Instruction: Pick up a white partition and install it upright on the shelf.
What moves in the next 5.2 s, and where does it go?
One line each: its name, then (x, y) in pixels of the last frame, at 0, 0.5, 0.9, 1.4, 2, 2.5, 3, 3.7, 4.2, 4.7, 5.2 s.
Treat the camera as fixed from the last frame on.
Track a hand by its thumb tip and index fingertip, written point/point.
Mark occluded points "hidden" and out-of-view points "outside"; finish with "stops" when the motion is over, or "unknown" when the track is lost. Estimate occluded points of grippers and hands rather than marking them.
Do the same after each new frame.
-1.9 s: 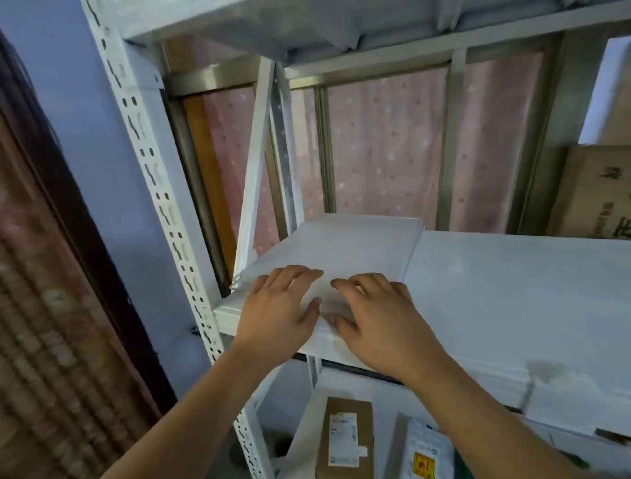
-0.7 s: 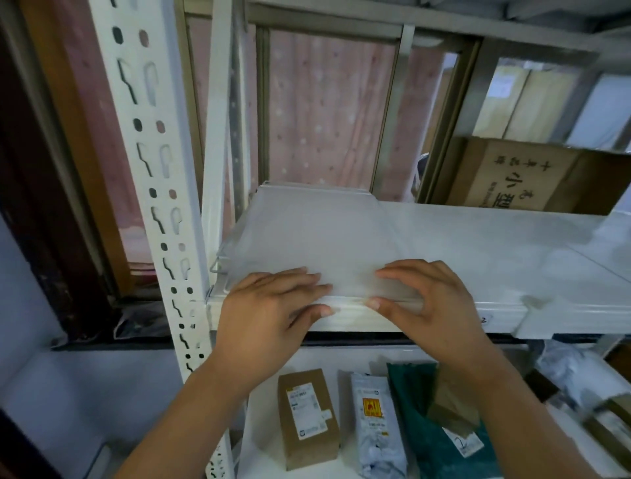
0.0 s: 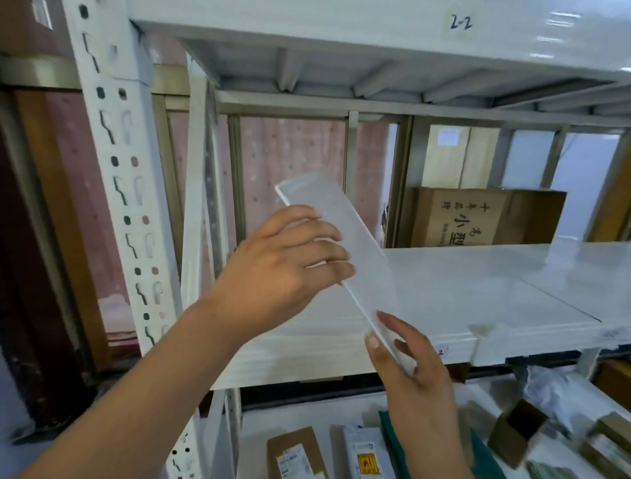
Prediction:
translucent white partition panel: (340, 252) (416, 228) (434, 219) (546, 208) outside outside outside outside outside outside outside
left hand: (330, 257)/(348, 263) (447, 268)/(441, 281) (479, 213)/(473, 209) (587, 171)/(572, 186) outside outside outside outside outside outside outside
right hand: (375, 343)/(376, 316) (414, 348)/(438, 301) (443, 329)/(459, 279) (521, 306)/(555, 256) outside outside outside outside outside outside outside

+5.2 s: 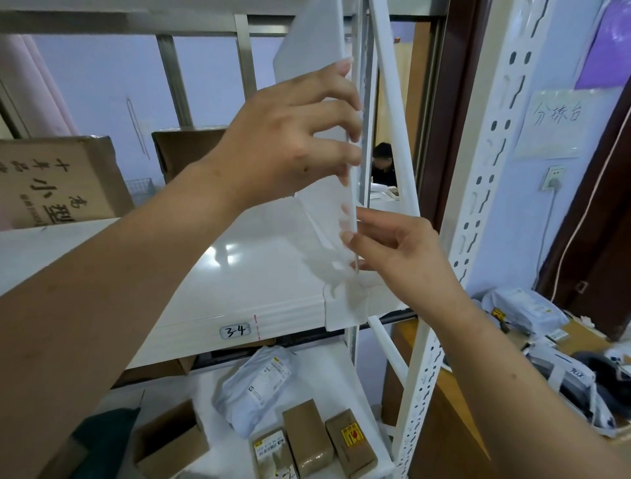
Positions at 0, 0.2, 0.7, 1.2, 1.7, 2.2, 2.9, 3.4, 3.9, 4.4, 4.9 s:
translucent white partition panel: (320, 133) (324, 135) (325, 137) (321, 141) (323, 140) (323, 138) (314, 135) (227, 156) (223, 145) (228, 157) (228, 157)
white partition base clip: (347, 301) (347, 301) (347, 301) (347, 301) (343, 310) (345, 305) (338, 303) (253, 320) stops
left hand: (357, 140)/(350, 142) (358, 149)/(353, 150) (361, 159)/(356, 163) (357, 176)/(350, 187) (352, 190)/(353, 201) (339, 211)/(346, 230) (332, 233)/(340, 249) (249, 242)/(250, 264) (243, 259)/(248, 270) (187, 305)/(217, 290) outside
right hand: (350, 234)/(344, 209) (345, 241)/(338, 214) (334, 226)/(354, 251) (335, 246)/(354, 283) (328, 279)/(359, 282) (340, 293)/(355, 288) (338, 290)/(347, 288) (244, 302)/(263, 302) (236, 304)/(262, 304) (253, 286)/(258, 282) outside

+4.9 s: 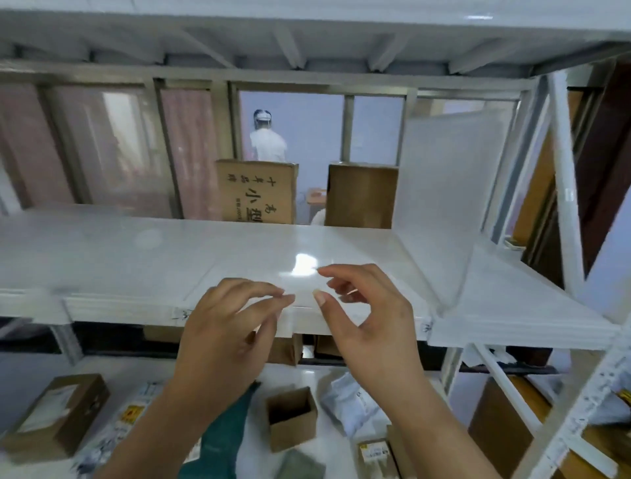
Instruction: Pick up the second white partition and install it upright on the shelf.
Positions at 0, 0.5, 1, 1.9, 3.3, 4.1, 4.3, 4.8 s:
translucent white partition panel: (59, 225) (59, 225) (59, 225) (59, 225) (24, 245) (115, 190) (137, 177) (226, 182)
left hand: (269, 311)/(288, 296) outside outside outside outside outside outside (52, 125)/(63, 143)
right hand: (321, 294)/(321, 272) outside outside outside outside outside outside/(9, 222) (87, 262)/(93, 237)

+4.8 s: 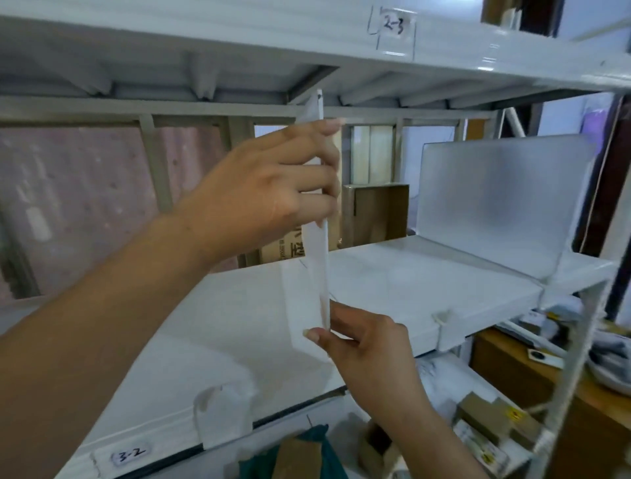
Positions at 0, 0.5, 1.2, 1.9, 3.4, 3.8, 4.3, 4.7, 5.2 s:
translucent white partition panel: (315, 217) (411, 221) (415, 207) (414, 206) (444, 209) (430, 208) (429, 214) (434, 214) (421, 210)
white partition base clip: (451, 329) (451, 329) (451, 329) (451, 329) (451, 329) (451, 329) (453, 329) (455, 327) (438, 332)
left hand: (322, 176)/(324, 195) (443, 190)/(439, 203) (440, 185)/(439, 190) (454, 184)/(455, 189) (465, 210)/(465, 216) unknown
right hand: (314, 331)/(310, 300) (429, 314)/(421, 301) (436, 272)/(423, 262) (446, 265)/(442, 274) (449, 258)/(480, 285) (443, 279)/(478, 299) (455, 313)/(465, 310) (467, 322)/(464, 312) (439, 320)/(449, 315)

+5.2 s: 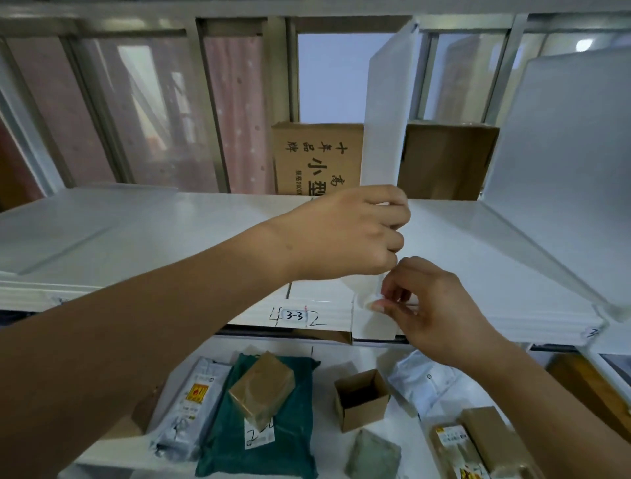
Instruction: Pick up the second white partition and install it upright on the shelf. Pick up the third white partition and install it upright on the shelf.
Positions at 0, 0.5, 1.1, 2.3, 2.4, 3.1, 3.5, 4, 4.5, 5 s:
translucent white partition panel: (386, 153) (308, 156) (314, 154) (304, 162) stops
translucent white partition panel: (69, 222) (69, 222) (69, 222) (69, 222) (69, 222) (69, 222) (69, 222) (57, 233) (57, 239) (52, 232)
white partition base clip: (373, 316) (305, 313) (303, 313) (311, 313) stops
left hand: (375, 230)/(368, 259) (299, 234)/(303, 253) (310, 243)/(310, 263) (139, 328)/(163, 308) (79, 358)/(104, 336) outside outside outside outside outside
right hand: (376, 303)/(388, 301) (300, 297)/(315, 294) (298, 288)/(308, 287) (185, 338)/(191, 321) (133, 356)/(135, 336) outside outside outside outside outside

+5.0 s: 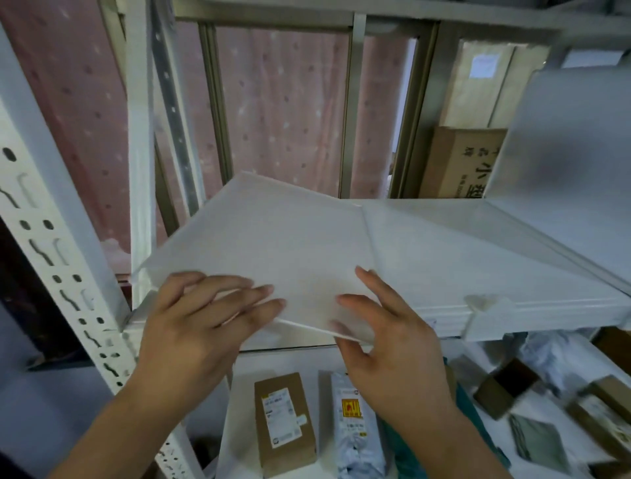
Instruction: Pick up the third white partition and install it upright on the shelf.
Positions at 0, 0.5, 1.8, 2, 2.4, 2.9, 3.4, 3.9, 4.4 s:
translucent white partition panel: (271, 252) (382, 176) (467, 159) (467, 154) (467, 159) (455, 173) (448, 169) (352, 162) (381, 162)
white partition base clip: (488, 316) (488, 316) (488, 316) (488, 316) (488, 316) (489, 321) (479, 320) (387, 326) (390, 326)
left hand: (235, 303)/(273, 297) (439, 157)/(446, 172) (588, 129)/(573, 140) (574, 136)/(570, 148) (569, 145)/(564, 157) (557, 177)/(544, 193) (537, 221)/(529, 233) (414, 225)/(412, 233) (421, 225)/(423, 235)
right hand: (334, 327)/(334, 306) (409, 286)/(402, 255) (506, 260)/(485, 248) (503, 258)/(520, 282) (503, 261)/(514, 291) (494, 283)/(517, 306) (481, 310)/(509, 307) (382, 312)/(407, 309) (387, 300)/(411, 307)

